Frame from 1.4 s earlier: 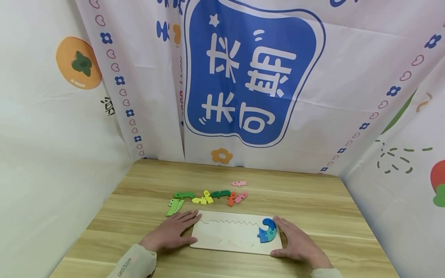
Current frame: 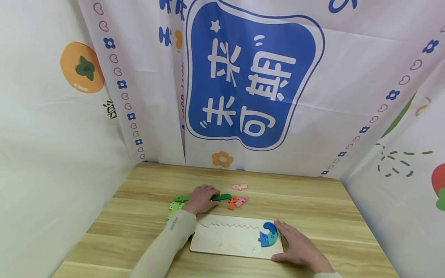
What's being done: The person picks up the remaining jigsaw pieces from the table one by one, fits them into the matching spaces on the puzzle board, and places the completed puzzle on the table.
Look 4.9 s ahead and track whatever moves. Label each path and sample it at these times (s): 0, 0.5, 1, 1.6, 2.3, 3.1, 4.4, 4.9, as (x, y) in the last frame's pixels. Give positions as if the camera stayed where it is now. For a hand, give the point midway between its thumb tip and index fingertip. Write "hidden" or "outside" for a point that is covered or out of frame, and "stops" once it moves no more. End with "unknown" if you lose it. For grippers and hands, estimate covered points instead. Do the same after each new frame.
left hand: (214, 197) (214, 199) (215, 197) (215, 190) (214, 183) (213, 188) (216, 189) (218, 191)

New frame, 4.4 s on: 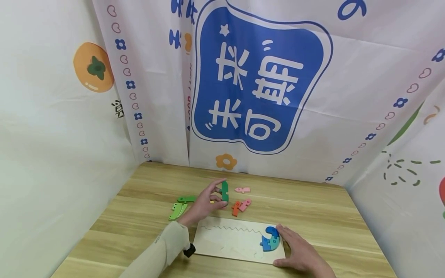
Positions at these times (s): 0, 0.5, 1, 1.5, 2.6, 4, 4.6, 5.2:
dark green puzzle piece: (225, 192) (227, 193) (239, 217) (255, 236) (260, 243) (259, 239) stops
left hand: (220, 190) (222, 193) (235, 209) (250, 229) (256, 237) (217, 230) (209, 230) (210, 226)

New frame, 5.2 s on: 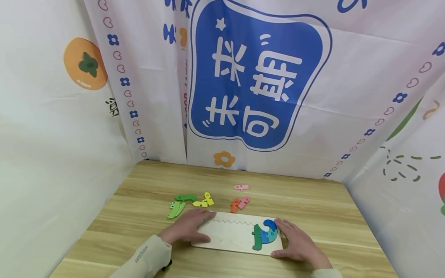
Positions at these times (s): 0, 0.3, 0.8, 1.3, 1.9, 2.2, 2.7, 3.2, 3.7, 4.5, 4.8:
darker pink puzzle piece: (244, 202) (244, 202) (244, 202) (245, 203) (246, 199) (246, 197) (245, 197) (247, 212) (247, 230) (251, 231) (251, 231)
left hand: (208, 224) (218, 213) (240, 202) (241, 202) (242, 197) (242, 195) (241, 196) (243, 211) (243, 230) (249, 232) (250, 232)

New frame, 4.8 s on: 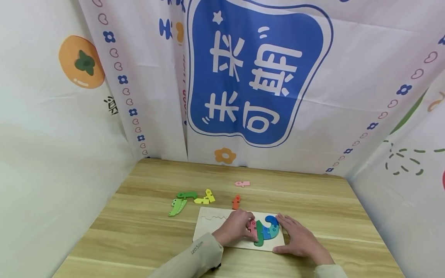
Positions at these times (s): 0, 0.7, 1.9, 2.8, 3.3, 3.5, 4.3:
light pink puzzle piece: (243, 183) (243, 183) (243, 183) (245, 184) (234, 189) stops
left hand: (251, 229) (251, 229) (211, 225) (238, 188) (224, 195) stops

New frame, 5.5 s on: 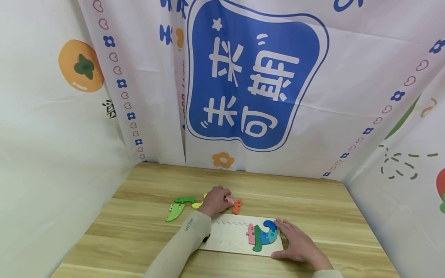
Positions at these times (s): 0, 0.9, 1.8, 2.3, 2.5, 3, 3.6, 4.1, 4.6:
light pink puzzle piece: (229, 200) (230, 200) (234, 200) (240, 220) (243, 228) (245, 233) stops
left hand: (226, 199) (223, 199) (227, 198) (233, 220) (237, 228) (240, 233) stops

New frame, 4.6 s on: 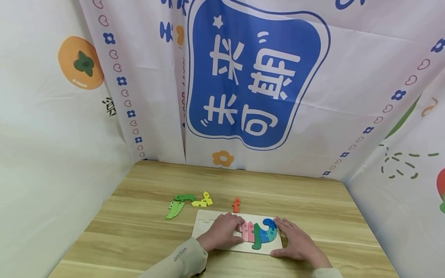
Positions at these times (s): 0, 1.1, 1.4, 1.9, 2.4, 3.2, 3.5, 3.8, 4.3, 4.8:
orange puzzle piece: (236, 205) (236, 205) (236, 205) (236, 205) (236, 205) (236, 203) (237, 203) (238, 202) (236, 211) (236, 225)
left hand: (239, 232) (216, 227) (208, 229) (215, 221) (231, 205) (233, 203) (232, 202) (234, 202) (232, 210) (231, 224)

